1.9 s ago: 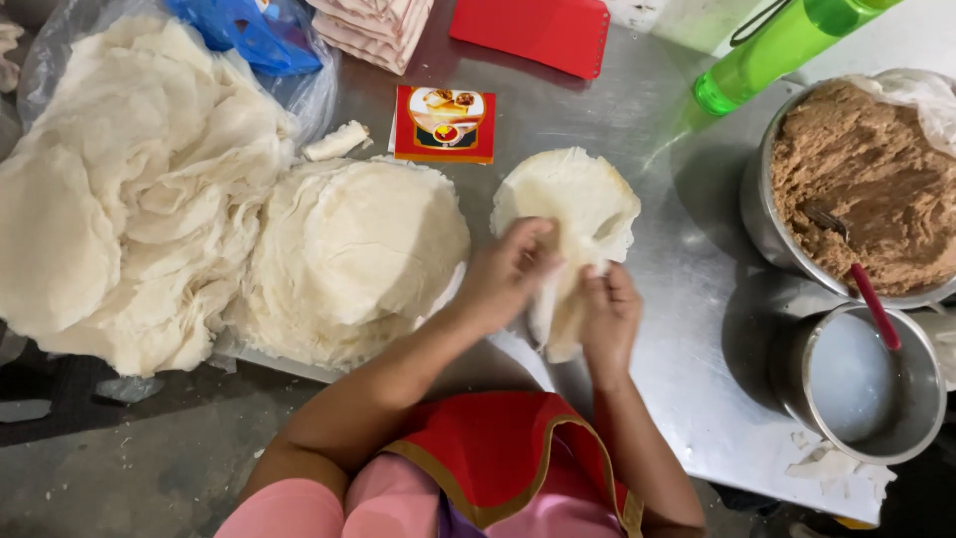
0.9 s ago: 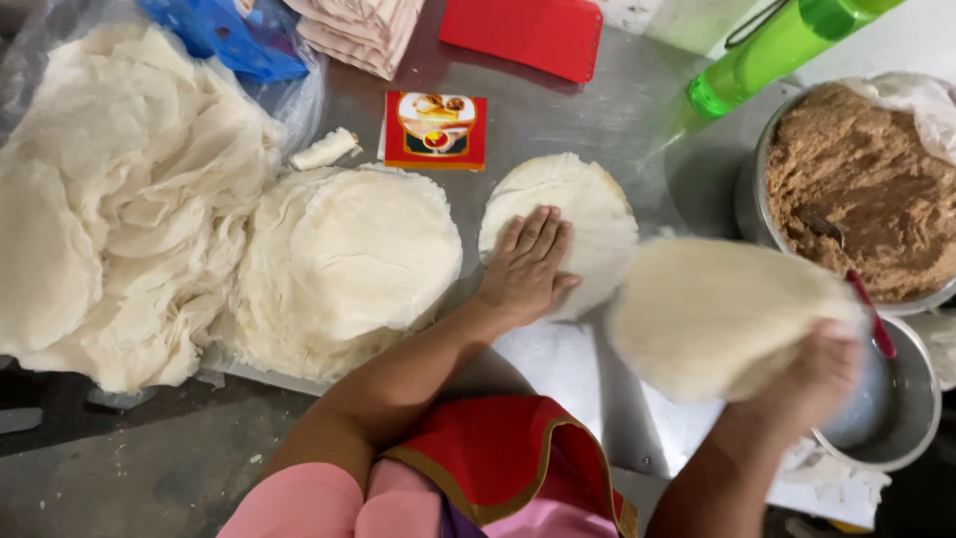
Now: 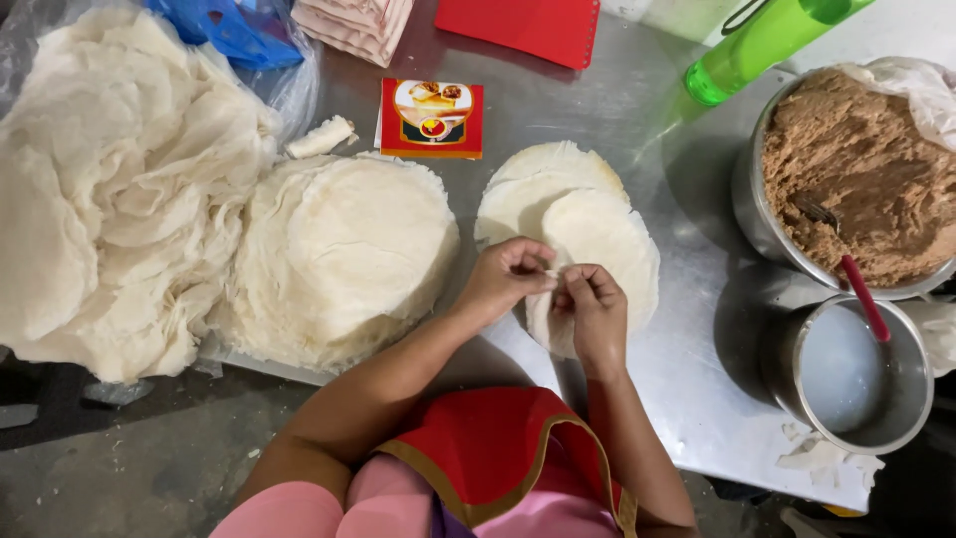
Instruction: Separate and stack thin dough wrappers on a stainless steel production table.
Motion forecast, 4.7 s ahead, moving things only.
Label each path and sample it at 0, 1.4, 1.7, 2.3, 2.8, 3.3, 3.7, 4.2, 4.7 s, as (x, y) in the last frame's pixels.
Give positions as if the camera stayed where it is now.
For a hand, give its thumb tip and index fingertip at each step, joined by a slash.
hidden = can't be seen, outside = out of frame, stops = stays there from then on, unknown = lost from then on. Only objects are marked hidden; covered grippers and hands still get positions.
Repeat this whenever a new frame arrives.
small bunch of thin round dough wrappers: (597, 262) (594, 279) (598, 258) (677, 301) (600, 239) (566, 270) (572, 265) (639, 299) (572, 250)
left hand: (557, 288)/(556, 257) (546, 278)/(551, 244) (524, 250)/(533, 241) (563, 271)/(560, 218) (582, 287)/(566, 230) (531, 268)/(549, 231) (516, 259)/(540, 233) (514, 208)/(509, 203) (570, 310)/(563, 261)
right hand: (570, 271)/(563, 275) (574, 285)/(569, 276) (624, 280)/(622, 274) (762, 311)/(754, 292) (587, 281)/(593, 279) (573, 282)/(582, 279) (603, 284)/(599, 261) (703, 311)/(698, 309) (584, 282)/(594, 253)

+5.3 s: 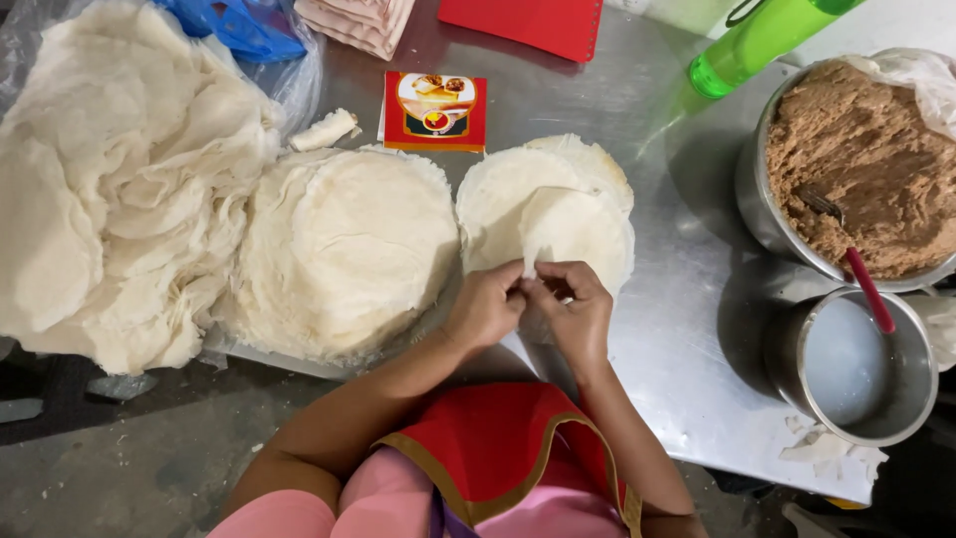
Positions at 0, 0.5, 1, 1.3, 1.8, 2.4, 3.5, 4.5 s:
small bunch of thin round dough wrappers: (575, 247) (575, 251) (577, 251) (575, 249) (578, 247) (562, 248) (556, 279) (563, 247)
left hand: (530, 291)/(540, 276) (528, 293)/(546, 262) (522, 277)/(532, 260) (527, 284)/(532, 253) (526, 279)/(533, 252) (507, 263)/(514, 247) (501, 265)/(530, 241) (567, 286)/(580, 254)
right hand: (526, 282)/(543, 268) (547, 276)/(541, 278) (539, 280)/(535, 286) (535, 283)/(528, 284) (535, 283)/(538, 275) (582, 286)/(584, 269) (606, 259)/(594, 249) (585, 261)/(590, 254)

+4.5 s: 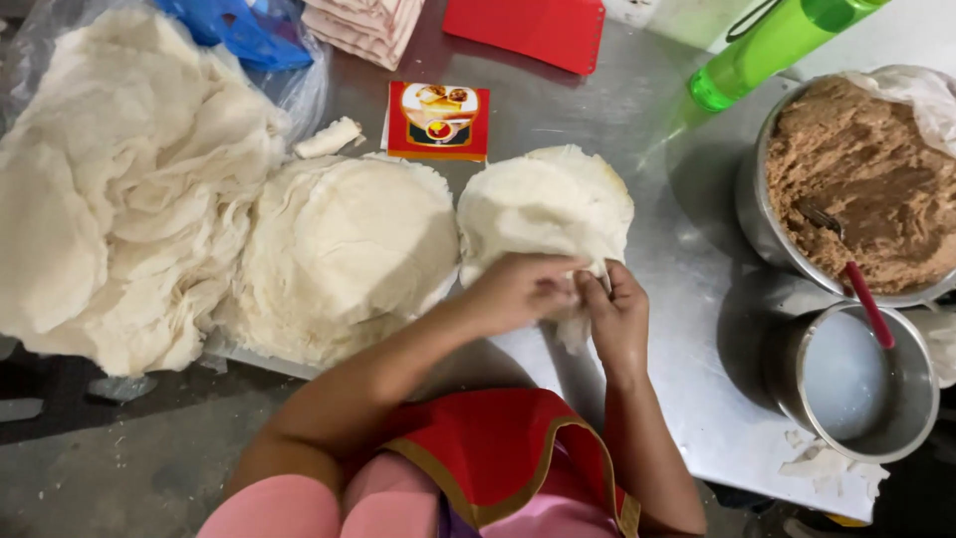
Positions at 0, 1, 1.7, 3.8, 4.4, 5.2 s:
small bunch of thin round dough wrappers: (560, 254) (577, 258) (574, 250) (577, 241) (571, 233) (566, 240)
left hand: (565, 293)/(577, 262) (548, 226)/(548, 216) (525, 278)/(529, 257) (550, 269)/(549, 232) (533, 292)/(533, 243) (515, 287)/(523, 254)
right hand: (583, 269)/(587, 262) (618, 265)/(613, 229) (540, 287)/(544, 279) (591, 276)/(595, 258) (540, 272)/(544, 252) (535, 282)/(545, 252)

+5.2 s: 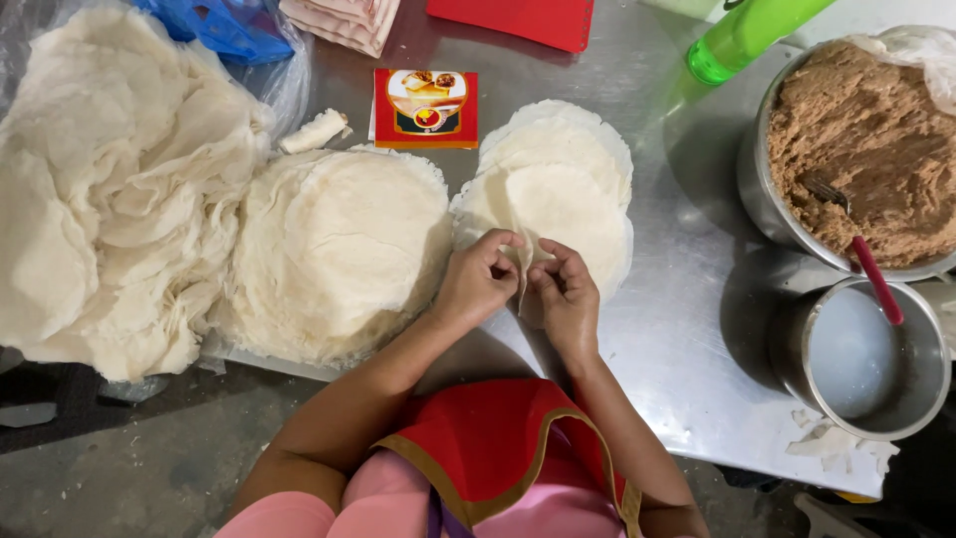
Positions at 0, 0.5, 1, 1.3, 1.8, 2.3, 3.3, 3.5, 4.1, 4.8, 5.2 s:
small bunch of thin round dough wrappers: (565, 227) (564, 229) (567, 229) (567, 230) (568, 230) (568, 233) (564, 250) (560, 247) (553, 254) (561, 251) (548, 238)
thin round dough wrapper: hidden hidden hidden hidden hidden hidden hidden hidden hidden (623, 266) (671, 283)
left hand: (514, 277)/(521, 244) (516, 278)/(516, 240) (517, 280)/(521, 244) (521, 281)/(523, 239) (514, 280)/(523, 235) (514, 280)/(523, 240) (524, 274)/(533, 268) (512, 280)/(520, 256) (531, 264)/(553, 244) (560, 260)/(563, 216) (559, 268)/(559, 210)
right hand: (535, 272)/(543, 241) (535, 280)/(537, 270) (529, 282)/(529, 283) (536, 279)/(534, 288) (536, 279)/(530, 280) (525, 283)/(527, 277) (564, 276)/(567, 266) (572, 273)/(573, 263) (575, 264)/(574, 252) (657, 266)/(649, 254) (734, 297)/(733, 280)

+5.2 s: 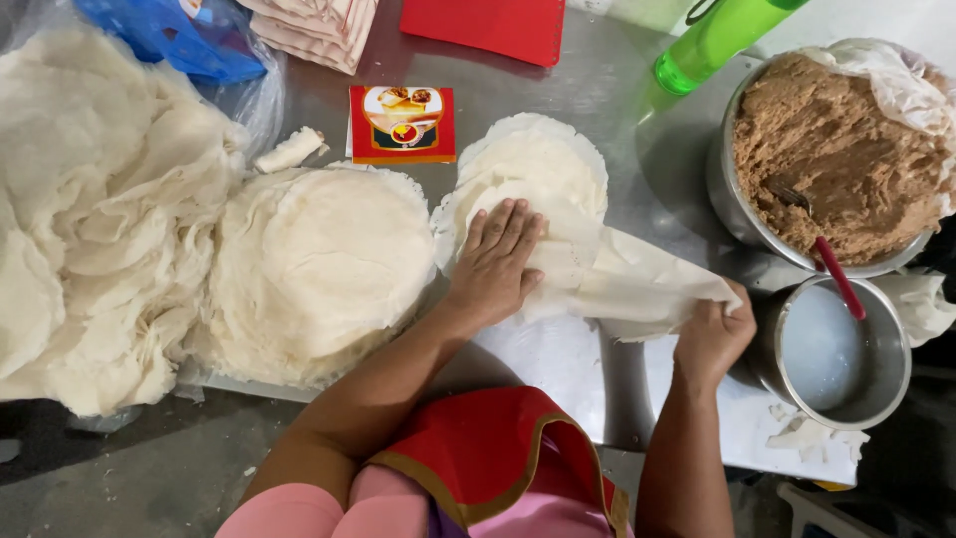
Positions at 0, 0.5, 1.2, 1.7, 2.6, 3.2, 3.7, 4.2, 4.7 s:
small bunch of thin round dough wrappers: (530, 247) (530, 247) (530, 247) (518, 251) (527, 265) (456, 241) (509, 261) (586, 280) (498, 318)
thin round dough wrapper: (650, 287) (689, 308) (317, 278) (292, 281) stops
thin round dough wrapper: hidden hidden hidden hidden hidden hidden hidden (444, 284) (374, 273)
thin translucent dough wrapper: hidden hidden hidden hidden hidden (645, 260) (528, 198) stops
left hand: (541, 276)/(539, 219) (523, 293)/(532, 235) (345, 268)/(354, 242) (469, 233)/(481, 240) (511, 256)/(510, 281) (366, 238)/(367, 244) (494, 311)/(487, 299) (414, 238)/(405, 224) (491, 286)/(495, 251)
right hand: (710, 297)/(708, 281) (740, 270)/(729, 273) (553, 277)/(558, 249) (513, 315)/(544, 269) (562, 281)/(552, 269) (731, 271)/(721, 263) (507, 267)/(505, 247) (639, 272)/(645, 282) (543, 273)/(501, 239)

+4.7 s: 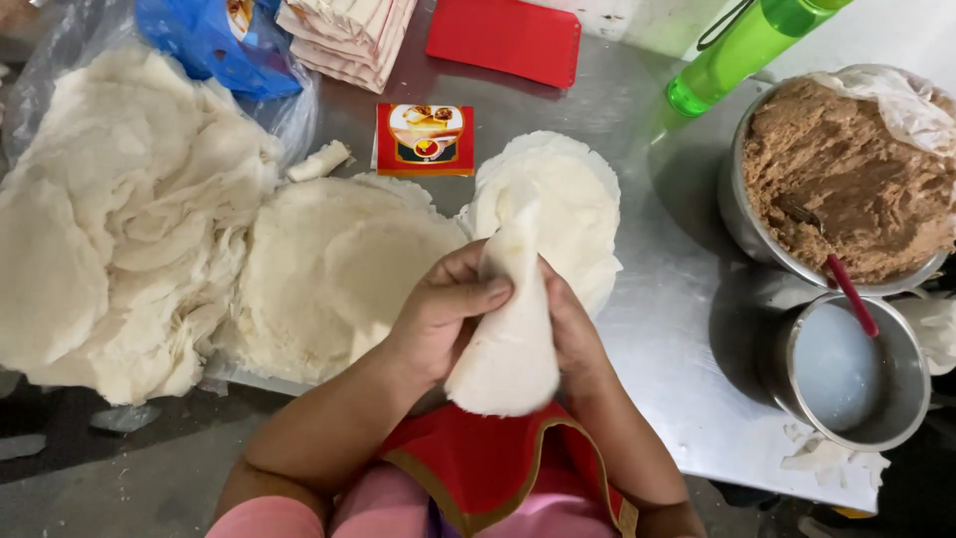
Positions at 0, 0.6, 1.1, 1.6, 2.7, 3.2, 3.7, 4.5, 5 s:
small bunch of thin round dough wrappers: (508, 321) (535, 270) (542, 263) (545, 278) (548, 254) (558, 254) stops
left hand: (502, 286)/(506, 254) (483, 261)/(525, 257) (493, 306)/(493, 271) (506, 332)/(531, 331) (489, 281)/(493, 264) (516, 289)/(509, 264) (515, 294)/(520, 256) (517, 297)/(519, 272) (518, 292)/(513, 273)
right hand: (552, 278)/(513, 246) (538, 281)/(539, 253) (522, 324)/(522, 313) (560, 319)/(595, 251) (506, 317)/(519, 289) (526, 292)/(525, 285) (532, 293)/(533, 292) (528, 299)/(528, 299) (533, 294)/(534, 294)

